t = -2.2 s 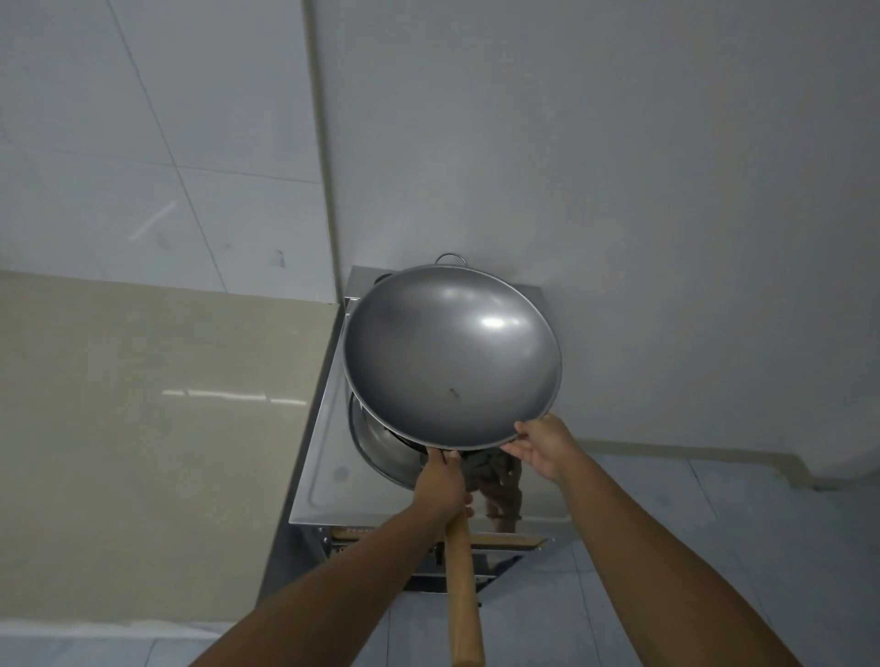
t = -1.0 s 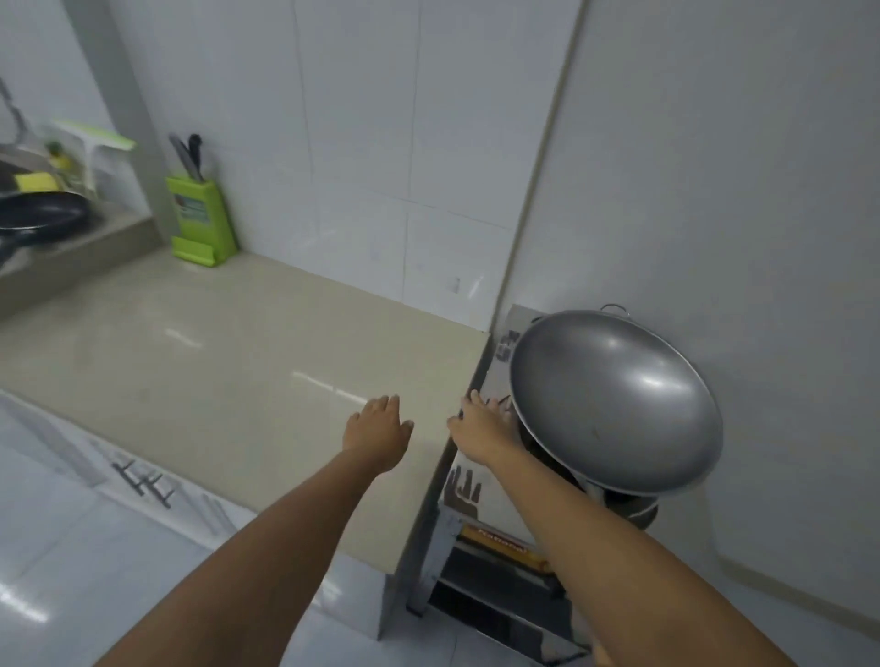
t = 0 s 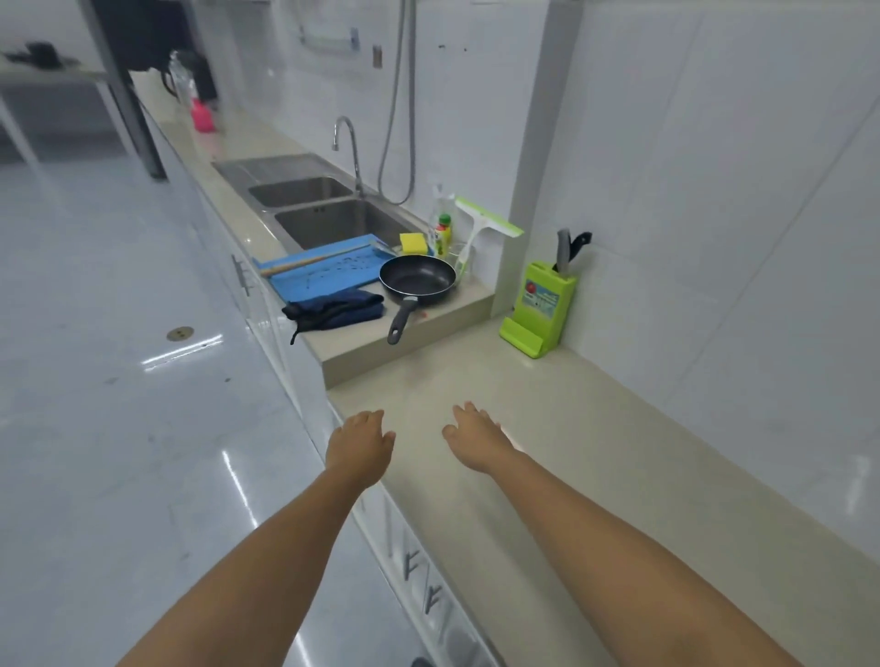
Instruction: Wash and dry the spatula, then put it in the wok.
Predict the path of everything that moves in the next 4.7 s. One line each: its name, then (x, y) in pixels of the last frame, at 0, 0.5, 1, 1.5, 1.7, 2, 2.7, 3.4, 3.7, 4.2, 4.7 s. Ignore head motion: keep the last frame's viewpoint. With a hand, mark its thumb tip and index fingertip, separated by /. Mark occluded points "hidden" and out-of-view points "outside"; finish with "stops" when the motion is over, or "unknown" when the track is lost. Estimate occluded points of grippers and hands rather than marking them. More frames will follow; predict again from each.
metal spatula with wooden handle: (330, 256) (330, 256) (330, 256) (334, 253) (331, 248) (314, 219) (290, 190) (305, 195) stops
left hand: (390, 429)/(379, 408) (310, 322)/(302, 311) (275, 270)/(275, 261) (308, 264)/(311, 260) (304, 253)/(308, 255) (284, 225)/(286, 229) (275, 189)/(277, 200) (290, 192)/(284, 201) stops
right hand: (450, 427)/(456, 413) (361, 305)/(369, 297) (322, 254)/(338, 253) (350, 245)/(348, 250) (352, 243)/(361, 245) (331, 220)/(335, 217) (310, 202)/(317, 204) (350, 179)/(355, 166) (351, 179)/(352, 166) (345, 172)/(350, 169) (357, 165)/(359, 173)

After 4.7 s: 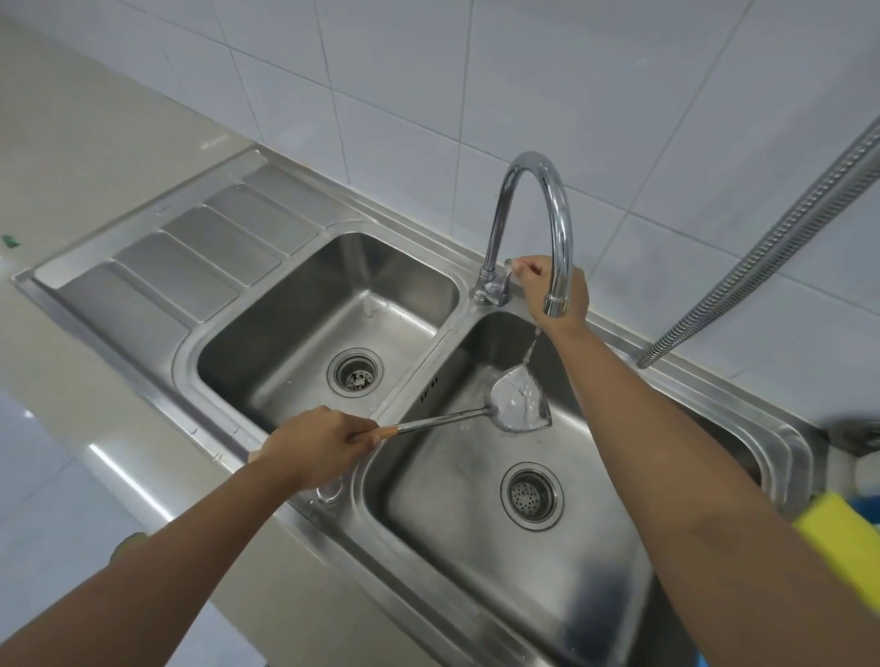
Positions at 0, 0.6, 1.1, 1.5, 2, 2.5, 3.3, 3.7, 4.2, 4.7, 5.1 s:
metal spatula with wooden handle: (429, 422) (512, 439) (561, 455) (533, 443) (405, 419) (366, 387) (340, 391) (349, 396) (379, 403) (360, 410) (359, 422)
yellow sponge: (842, 545) (842, 545) (812, 505) (740, 458) (552, 404) (498, 389) (468, 401) (390, 429) (417, 418) (449, 413) (425, 414)
left hand: (380, 430)/(363, 446) (462, 440)/(456, 443) (507, 448)/(485, 458) (485, 439)/(467, 448) (363, 417)/(371, 413) (338, 385)/(345, 383) (314, 385)/(323, 382) (322, 394)/(330, 391) (365, 400)/(369, 404) (338, 408)/(358, 398) (340, 412)/(323, 421)
right hand: (519, 263)/(518, 277) (691, 451)/(695, 423) (803, 522)/(832, 506) (726, 455)/(761, 442) (540, 419)/(555, 397) (487, 387)/(500, 373) (469, 384)/(476, 388) (390, 406)/(400, 399) (419, 405)/(424, 389) (446, 412)/(449, 395) (410, 418)/(414, 402)

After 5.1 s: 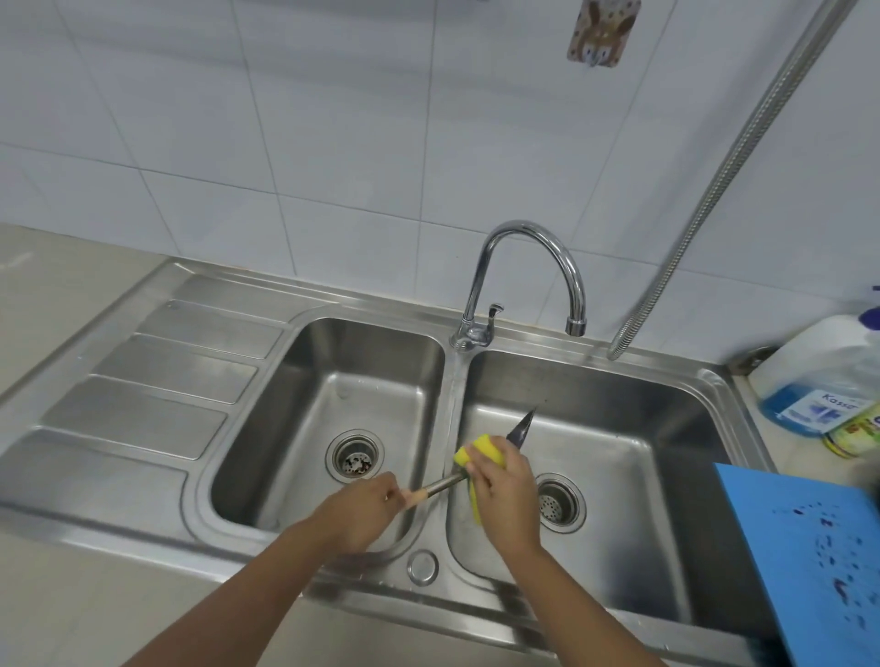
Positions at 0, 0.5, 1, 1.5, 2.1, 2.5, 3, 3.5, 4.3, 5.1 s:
metal spatula with wooden handle: (440, 485) (427, 482) (420, 478) (410, 472) (404, 474) (402, 474) (402, 475) (420, 468) (578, 445) (579, 484)
yellow sponge: (478, 458) (482, 460) (507, 449) (483, 460) (484, 431) (487, 437) (476, 451) (520, 476) (713, 456) (797, 445)
left hand: (409, 486)/(391, 503) (404, 493)/(388, 505) (392, 483)/(355, 511) (385, 485)/(334, 513) (386, 492)/(334, 515) (381, 488)/(334, 515) (376, 488)/(330, 513) (393, 480)/(344, 502) (548, 465)/(505, 493) (558, 499)/(521, 527)
right hand: (469, 466)/(465, 451) (476, 461)/(472, 448) (512, 447)/(504, 436) (479, 443)/(476, 423) (488, 425)/(484, 407) (490, 427)/(485, 420) (474, 462)/(468, 435) (523, 465)/(522, 444) (728, 452)/(731, 428) (768, 460)/(748, 444)

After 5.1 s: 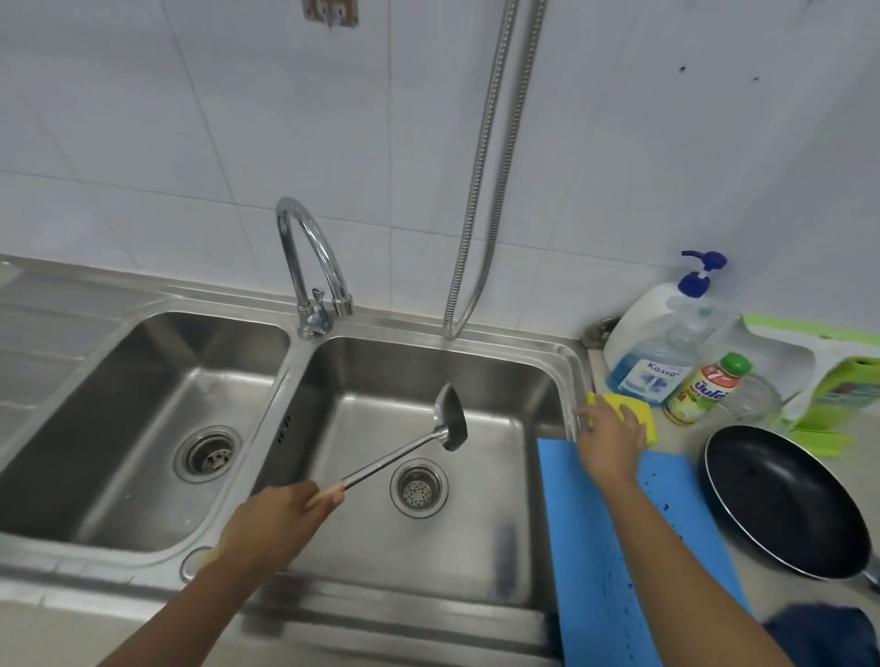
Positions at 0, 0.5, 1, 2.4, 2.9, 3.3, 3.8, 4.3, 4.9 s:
metal spatula with wooden handle: (371, 469) (258, 458) (214, 450) (253, 421) (270, 426) (309, 420) (231, 437) (219, 434) (238, 437)
chrome faucet handle: (319, 303) (319, 303) (319, 302) (301, 317) (301, 317) (301, 317) (301, 317) (305, 309) (319, 302)
left hand: (339, 486)/(302, 517) (225, 478)/(210, 498) (176, 460)/(172, 464) (188, 454)/(203, 427) (218, 437)/(235, 431) (273, 427)/(263, 450) (184, 453)/(195, 449) (172, 451)/(187, 442) (187, 446)/(197, 451)
right hand: (589, 432)/(575, 417) (375, 383)/(368, 365) (306, 316)/(312, 283) (361, 417)/(358, 413) (364, 395)/(361, 407) (346, 398)/(345, 402) (321, 381)/(323, 393) (308, 295)/(311, 302) (346, 384)/(355, 373)

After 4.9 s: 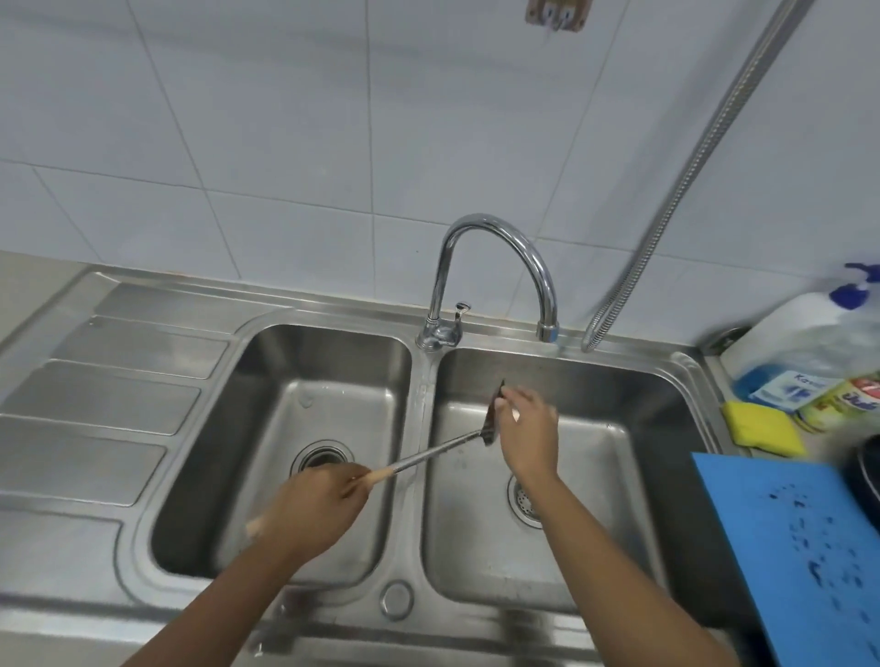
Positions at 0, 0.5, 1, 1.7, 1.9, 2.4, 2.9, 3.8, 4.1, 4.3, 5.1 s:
metal spatula with wooden handle: (407, 463) (503, 507) (677, 546) (775, 598) (769, 591) (674, 587) (559, 550) (543, 544) (575, 542) (603, 559) (630, 510)
dark blue cloth: outside outside outside outside outside (631, 456) (558, 456) (635, 469) (650, 444) (647, 443) (660, 410)
left hand: (371, 478)/(375, 482) (464, 514)/(453, 543) (643, 565)/(619, 580) (733, 616)/(702, 643) (729, 610)/(683, 636) (647, 586)/(631, 625) (551, 542)/(532, 588) (513, 546)/(469, 572) (544, 548)/(490, 570) (574, 576)/(513, 572) (606, 528)/(553, 536)
right hand: (502, 403)/(502, 390) (589, 497)/(586, 446) (832, 581)/(844, 534) outside outside (704, 517)/(714, 481) (586, 505)/(604, 471) (696, 510)/(708, 470) (717, 473)/(750, 419) (689, 457)/(719, 409) (722, 430)/(734, 396)

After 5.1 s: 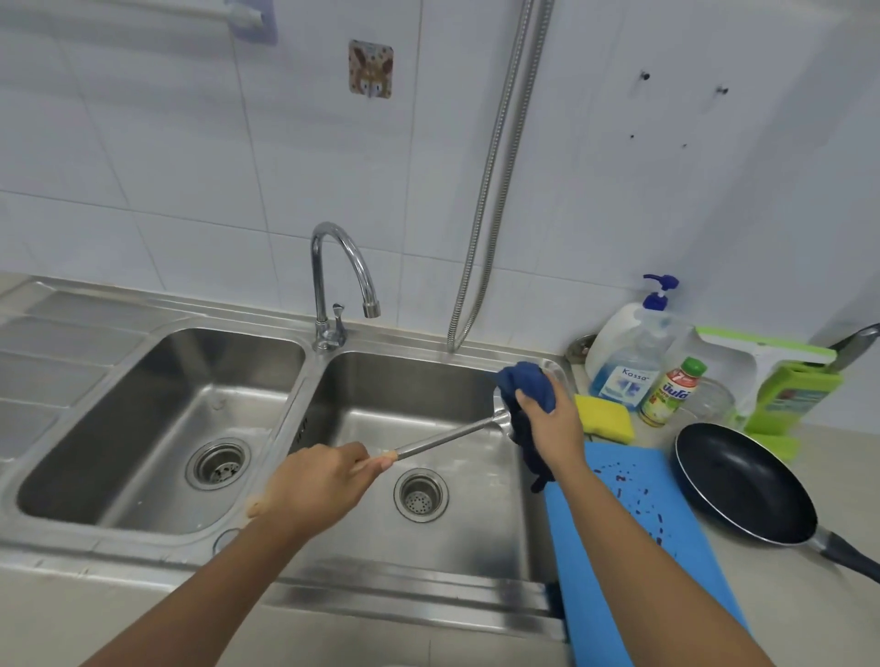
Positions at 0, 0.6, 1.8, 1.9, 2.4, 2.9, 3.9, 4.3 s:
metal spatula with wooden handle: (418, 447) (414, 430) (435, 405) (429, 392) (446, 398) (440, 427) (450, 443) (453, 453)
dark blue cloth: (528, 408) (507, 401) (583, 398) (601, 394) (546, 365) (529, 377) (504, 399) (589, 397)
left hand: (386, 454)/(356, 471) (387, 442)/(354, 475) (395, 426)/(367, 442) (394, 410)/(365, 432) (419, 406)/(392, 421) (414, 432)/(386, 438) (434, 443)/(407, 450) (435, 470)/(405, 493)
right hand: (520, 395)/(535, 370) (504, 399)/(535, 376) (578, 378)/(598, 374) (605, 379)/(628, 378) (542, 371)/(560, 348) (522, 374)/(537, 354) (505, 426)/(512, 388) (592, 403)/(614, 381)

